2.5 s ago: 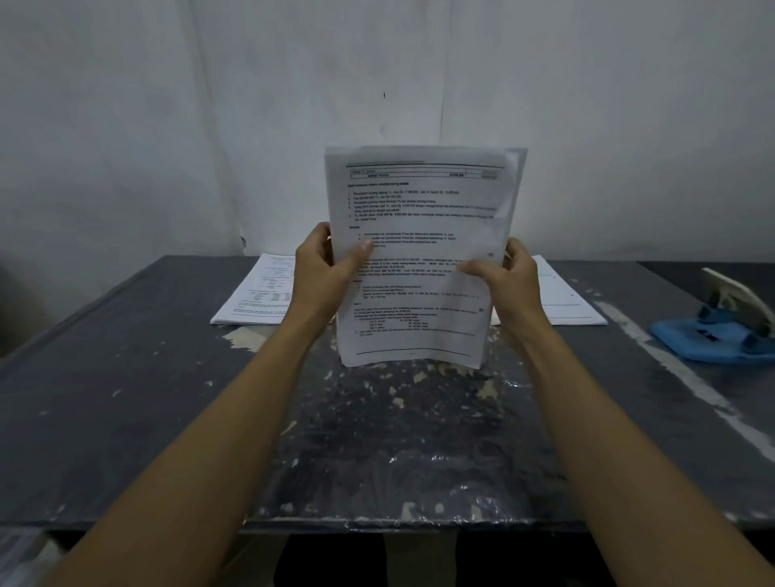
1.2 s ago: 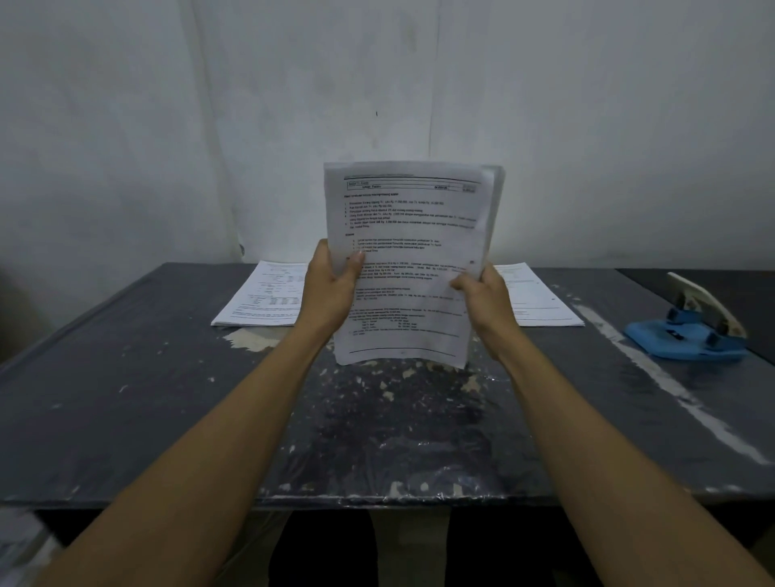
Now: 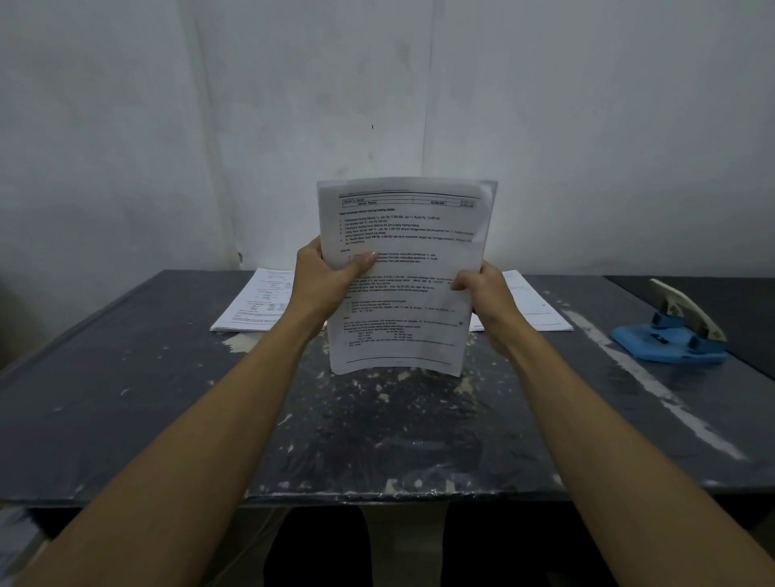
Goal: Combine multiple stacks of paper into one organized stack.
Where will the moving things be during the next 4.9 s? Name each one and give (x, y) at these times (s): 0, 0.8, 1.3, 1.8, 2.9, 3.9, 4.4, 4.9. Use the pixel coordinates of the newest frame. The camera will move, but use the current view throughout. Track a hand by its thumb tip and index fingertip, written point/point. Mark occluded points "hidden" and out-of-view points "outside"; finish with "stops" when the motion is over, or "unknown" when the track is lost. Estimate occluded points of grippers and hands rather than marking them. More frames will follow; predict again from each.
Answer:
stack of printed text sheets: (403, 276) (471, 264) (518, 263) (506, 297) (516, 232) (519, 235) (519, 234) (516, 227)
stack of white printed sheets: (528, 303) hidden hidden (502, 342) hidden hidden hidden hidden
left hand: (375, 256)/(359, 239) (432, 250)/(425, 240) (483, 255)/(478, 244) (477, 282)/(480, 279) (483, 237)/(474, 214) (486, 213)/(475, 210) (488, 212)/(474, 208) (479, 218)/(472, 208)
right hand: (453, 282)/(447, 270) (511, 250)/(511, 251) (553, 263)/(559, 256) (542, 292)/(539, 290) (551, 243)/(561, 231) (548, 240)/(561, 227) (546, 245)/(555, 232) (552, 239)/(554, 230)

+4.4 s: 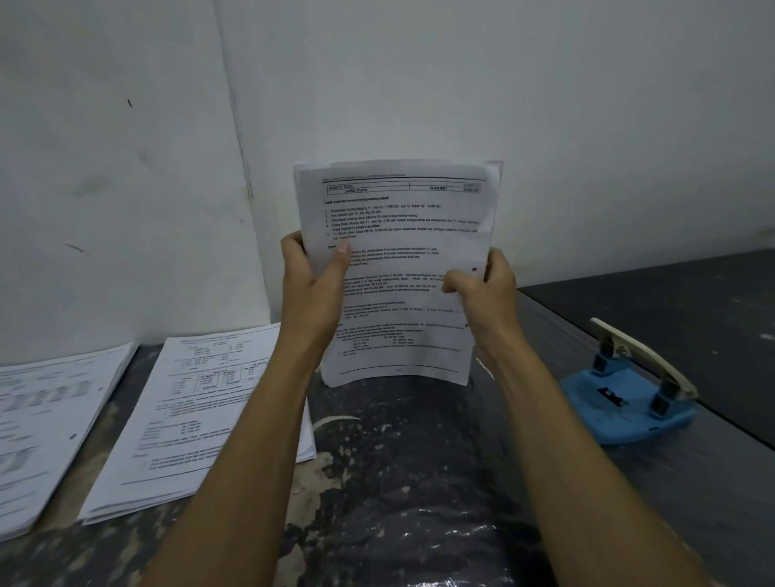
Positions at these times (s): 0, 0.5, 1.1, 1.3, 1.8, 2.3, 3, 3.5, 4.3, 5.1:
stack of printed text sheets: (398, 271) (393, 259) (393, 268) (390, 270) (337, 290) (204, 361) (221, 404) (222, 400) (168, 261) (186, 294)
stack of printed sheets with tables: (194, 415) (194, 415) (194, 415) (194, 415) (194, 415) (194, 415) (222, 497) (223, 492) hidden hidden
left hand: (341, 241)/(322, 234) (331, 251)/(317, 236) (336, 283)/(331, 273) (331, 274)/(325, 267) (265, 277)/(265, 266) (131, 353)/(143, 346) (150, 402)/(149, 391) (156, 392)/(150, 372) (88, 295)/(68, 273) (92, 280)/(72, 277)
right hand: (442, 284)/(453, 260) (450, 271)/(451, 256) (451, 287)/(447, 279) (451, 282)/(445, 278) (400, 266)/(390, 263) (275, 334)/(265, 333) (276, 376)/(282, 373) (276, 374)/(285, 373) (256, 271)/(254, 265) (257, 281)/(266, 287)

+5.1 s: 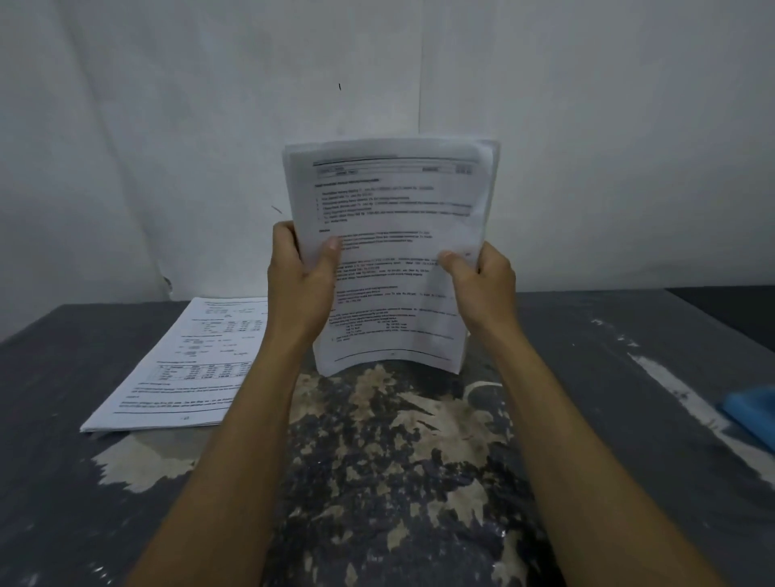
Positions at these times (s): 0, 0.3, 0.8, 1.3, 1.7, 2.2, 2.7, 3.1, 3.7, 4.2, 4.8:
stack of printed text sheets: (390, 254) (391, 256) (388, 245) (392, 251) (388, 260) (394, 264) (384, 254) (308, 250) (202, 334) (214, 360) (241, 322)
stack of printed sheets with tables: (191, 363) (191, 363) (191, 363) (191, 363) (191, 363) (191, 363) (191, 363) (191, 363) (191, 363) (234, 428) (264, 415)
left hand: (332, 234)/(314, 230) (333, 238)/(313, 234) (326, 236)/(317, 235) (333, 226)/(320, 225) (338, 219)/(322, 205) (332, 218)/(323, 205) (319, 229)/(318, 226) (239, 245)/(240, 248) (160, 316)/(144, 314) (170, 340)/(159, 325) (198, 302)/(197, 296)
right hand: (446, 249)/(448, 255) (440, 261)/(449, 261) (452, 247)/(449, 247) (450, 247)/(462, 239) (459, 211)/(474, 107) (451, 245)/(516, 181) (438, 269)/(444, 257) (368, 238)/(373, 231) (254, 323)/(256, 315) (254, 339)/(267, 334) (284, 315)/(324, 283)

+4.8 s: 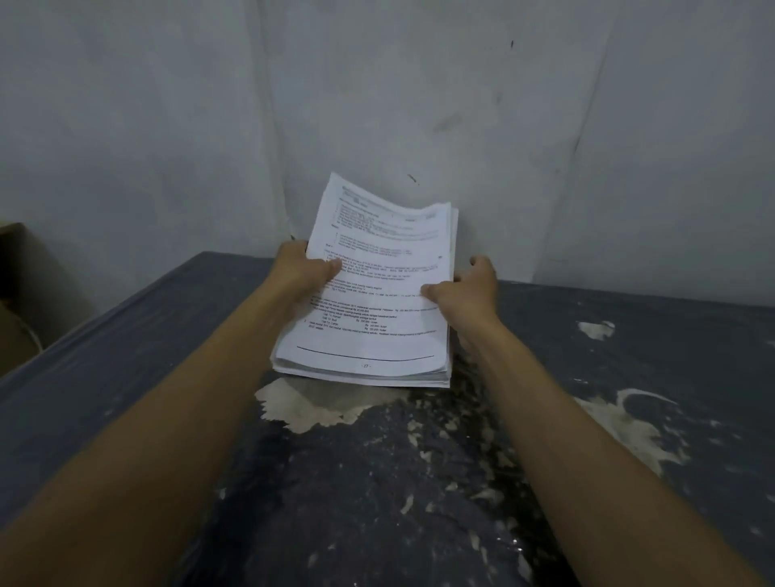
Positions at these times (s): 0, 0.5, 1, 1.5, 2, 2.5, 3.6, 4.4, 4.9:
stack of printed text sheets: (377, 288) (446, 193) (439, 233) (438, 233) (436, 233) (427, 231) (432, 237) (440, 293) (442, 329)
left hand: (341, 263)/(337, 257) (402, 201)/(386, 186) (406, 201)/(384, 183) (407, 201)/(385, 187) (414, 214)/(397, 197) (407, 217)/(392, 200) (395, 186)/(386, 174) (390, 264)/(390, 274) (398, 306)/(377, 307)
right hand: (421, 286)/(459, 259) (528, 224)/(543, 195) (510, 234)/(523, 224) (495, 246)/(508, 229) (501, 252)/(508, 240) (492, 244)/(500, 235) (509, 231)/(510, 220) (516, 293)/(507, 304) (511, 322)/(529, 318)

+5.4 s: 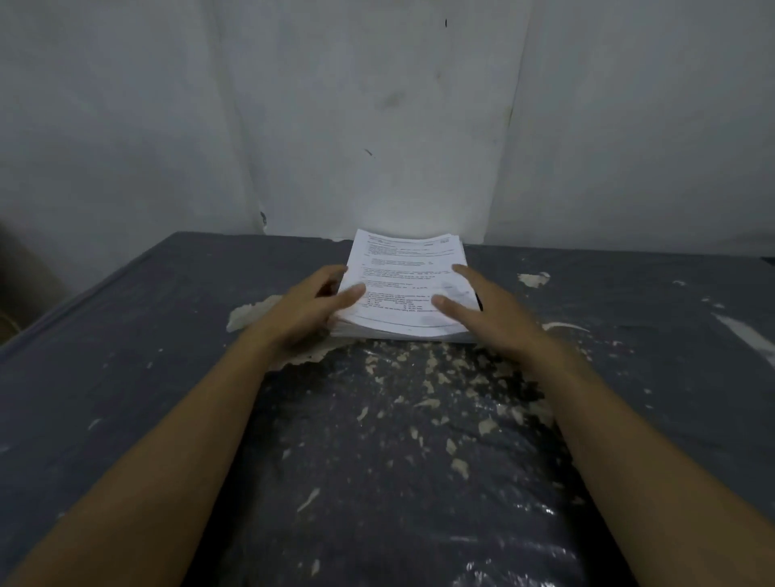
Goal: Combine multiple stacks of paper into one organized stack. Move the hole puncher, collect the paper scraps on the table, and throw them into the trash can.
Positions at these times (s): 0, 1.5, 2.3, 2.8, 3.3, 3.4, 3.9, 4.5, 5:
blue hole puncher: hidden outside outside outside outside outside outside (549, 308) (551, 305)
left hand: (364, 283)/(356, 270) (422, 289)/(412, 266) outside outside outside outside (747, 231)/(765, 241) (519, 260)/(531, 267) (535, 251)/(574, 202)
right hand: (433, 297)/(454, 265) (501, 309)/(531, 282) outside outside outside outside outside (590, 274)/(571, 266) (637, 296)/(636, 268)

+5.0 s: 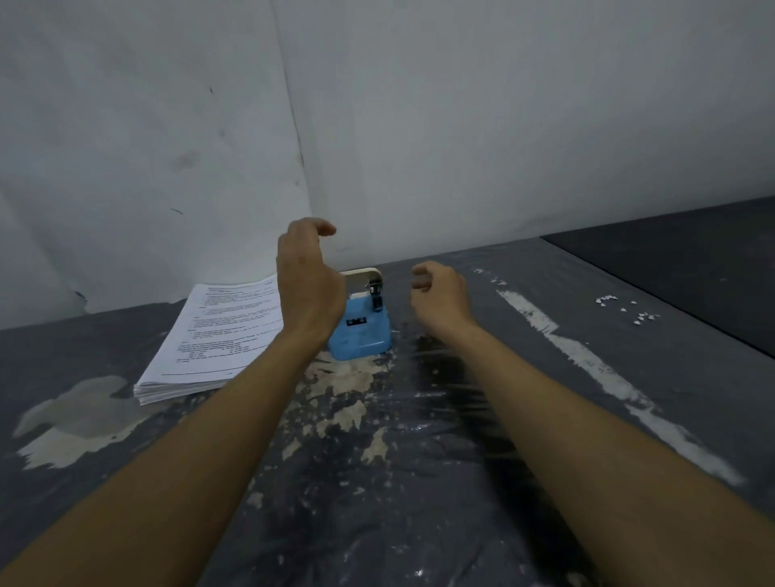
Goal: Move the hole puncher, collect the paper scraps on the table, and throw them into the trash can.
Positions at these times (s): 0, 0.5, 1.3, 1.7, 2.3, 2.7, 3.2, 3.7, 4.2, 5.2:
small white paper scraps: (628, 310) (628, 310) (628, 310) (607, 310) (603, 313) (599, 308) (597, 315) (523, 302) (526, 311) (532, 312)
left hand: (309, 278)/(327, 231) (494, 293)/(504, 279) (605, 317)/(600, 313) (566, 302)/(584, 294) (568, 283)/(584, 288) (538, 285)/(556, 285) (526, 281)/(555, 284) (514, 283)/(541, 275) (521, 287)/(555, 273) (530, 290)/(563, 276)
right hand: (419, 294)/(417, 270) (568, 309)/(562, 291) (661, 339)/(640, 316) (641, 314)/(620, 287) (642, 331)/(617, 318) (635, 329)/(616, 329) (617, 315)/(601, 311) (532, 287)/(532, 278) (568, 284)/(560, 276) (609, 309)/(593, 303)

